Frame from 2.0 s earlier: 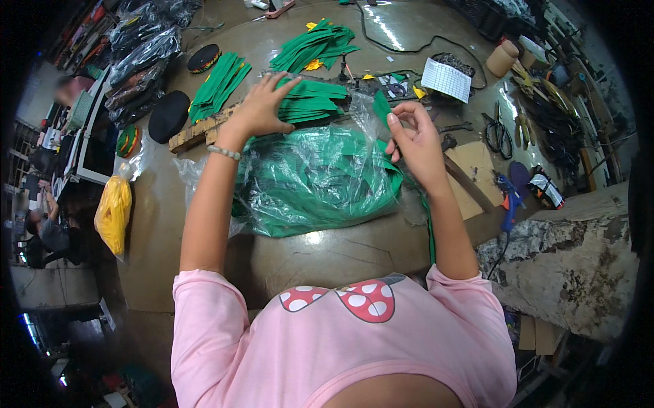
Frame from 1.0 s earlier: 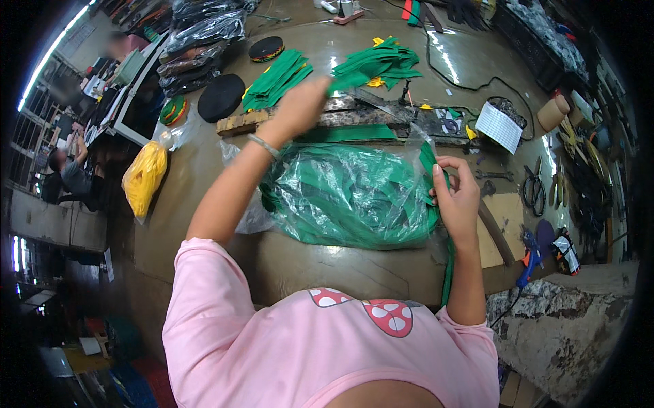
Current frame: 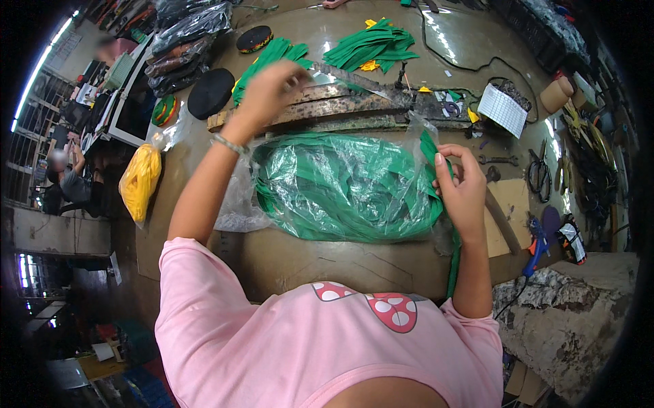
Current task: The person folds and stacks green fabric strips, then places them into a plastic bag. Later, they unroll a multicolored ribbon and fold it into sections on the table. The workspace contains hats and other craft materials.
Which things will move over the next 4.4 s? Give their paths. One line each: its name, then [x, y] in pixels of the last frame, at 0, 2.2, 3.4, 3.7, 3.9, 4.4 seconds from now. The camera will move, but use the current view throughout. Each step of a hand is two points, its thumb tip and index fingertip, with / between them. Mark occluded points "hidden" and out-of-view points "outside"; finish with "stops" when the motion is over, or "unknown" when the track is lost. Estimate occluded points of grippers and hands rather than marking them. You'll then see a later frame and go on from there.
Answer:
long green fabric tape: [432, 155] [472, 326] [279, 148] [351, 64] [413, 69] [412, 80]
left hand: [304, 89]/[303, 79] [330, 260]/[347, 215] [239, 100]/[254, 98] [244, 15]/[257, 21] [310, 33]/[317, 47] [343, 75]/[319, 89]

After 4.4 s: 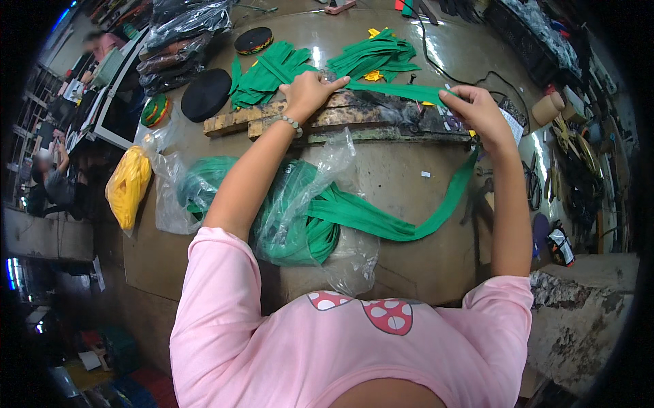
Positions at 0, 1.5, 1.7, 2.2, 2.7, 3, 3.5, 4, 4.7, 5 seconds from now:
long green fabric tape: [419, 94] [468, 185] [426, 184] [425, 165] [419, 106] [416, 106] [410, 105] [425, 172] [454, 186] [455, 199]
short green fabric strip: hidden [380, 101] [371, 109] [364, 97] [371, 113] [371, 114] [369, 115] [365, 114] [348, 110] hidden
short green fabric strip: hidden hidden hidden hidden hidden hidden hidden [376, 100] [351, 109] hidden
left hand: [347, 83]/[322, 96] [347, 85]/[329, 96] [338, 87]/[322, 99] [352, 86]/[320, 98] [349, 85]/[320, 97] [349, 85]/[319, 98] [348, 85]/[318, 100] [337, 86]/[319, 97] [317, 118]/[326, 110] [263, 64]/[243, 59]
right hand: [440, 93]/[443, 106] [460, 89]/[463, 100] [362, 70]/[372, 76] [370, 79]/[387, 85] [439, 117]/[443, 128] [434, 121]/[438, 132] [432, 122]/[435, 133] [452, 117]/[454, 128] [471, 133]/[474, 138] [456, 154]/[459, 149]

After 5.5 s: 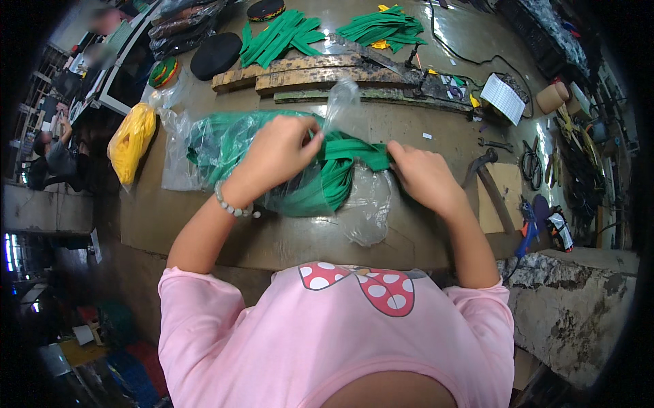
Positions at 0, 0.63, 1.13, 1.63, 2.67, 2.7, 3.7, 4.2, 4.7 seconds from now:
clear plastic bag of green fabric tape: [281, 173] [206, 98] [153, 192] [126, 322] [169, 313] [172, 307] [222, 302] [199, 329] [210, 281]
right hand: [390, 171]/[394, 157] outside unknown

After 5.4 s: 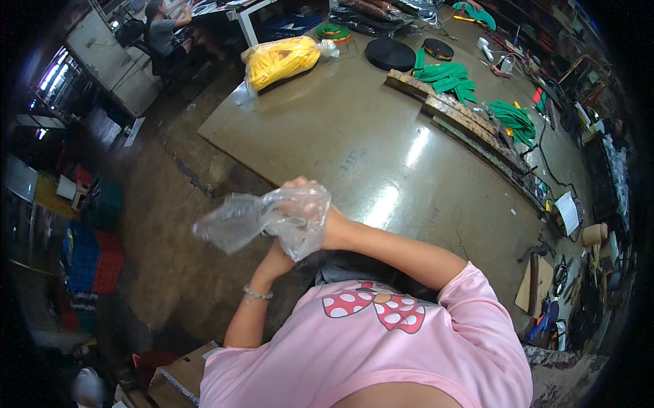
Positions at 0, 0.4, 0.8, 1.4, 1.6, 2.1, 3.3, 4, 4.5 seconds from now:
clear plastic bag of green fabric tape: [281, 219] [284, 219] [228, 142] [291, 146] [250, 113] [303, 109] [403, 182] [395, 162] [346, 184]
left hand: [307, 251]/[306, 227] [276, 215]/[274, 214] [229, 98]/[237, 80] [191, 75]/[201, 22] outside [334, 28]/[326, 27] [375, 102]/[375, 87] [366, 94]/[374, 84] [280, 88]/[275, 51]
right hand: [277, 231]/[277, 215] [313, 154]/[307, 169] [363, 46]/[347, 21] unknown

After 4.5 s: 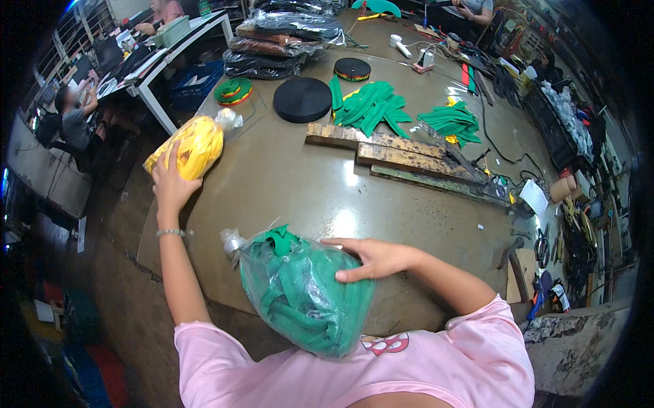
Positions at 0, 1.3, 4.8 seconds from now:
plastic bag of yellow fabric tape: [190, 147] [525, 387] hidden
left hand: [197, 184]/[176, 144] [471, 366]/[519, 336] unknown

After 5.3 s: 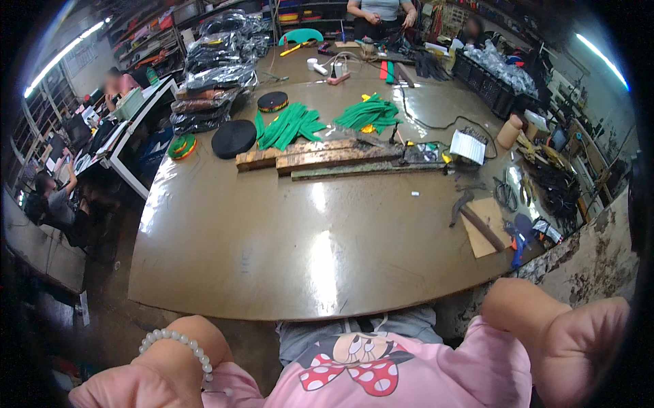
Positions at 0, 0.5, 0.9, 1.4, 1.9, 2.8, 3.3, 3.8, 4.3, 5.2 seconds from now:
large green, yellow and red ribbon roll: [183, 148] [183, 148] [183, 148] [187, 160] [222, 213] [213, 213] stops
small green, yellow and red ribbon roll: [179, 144] [179, 144] [179, 144] [185, 156] [217, 207] [204, 211] [265, 197] [360, 189] [353, 211] [360, 208]

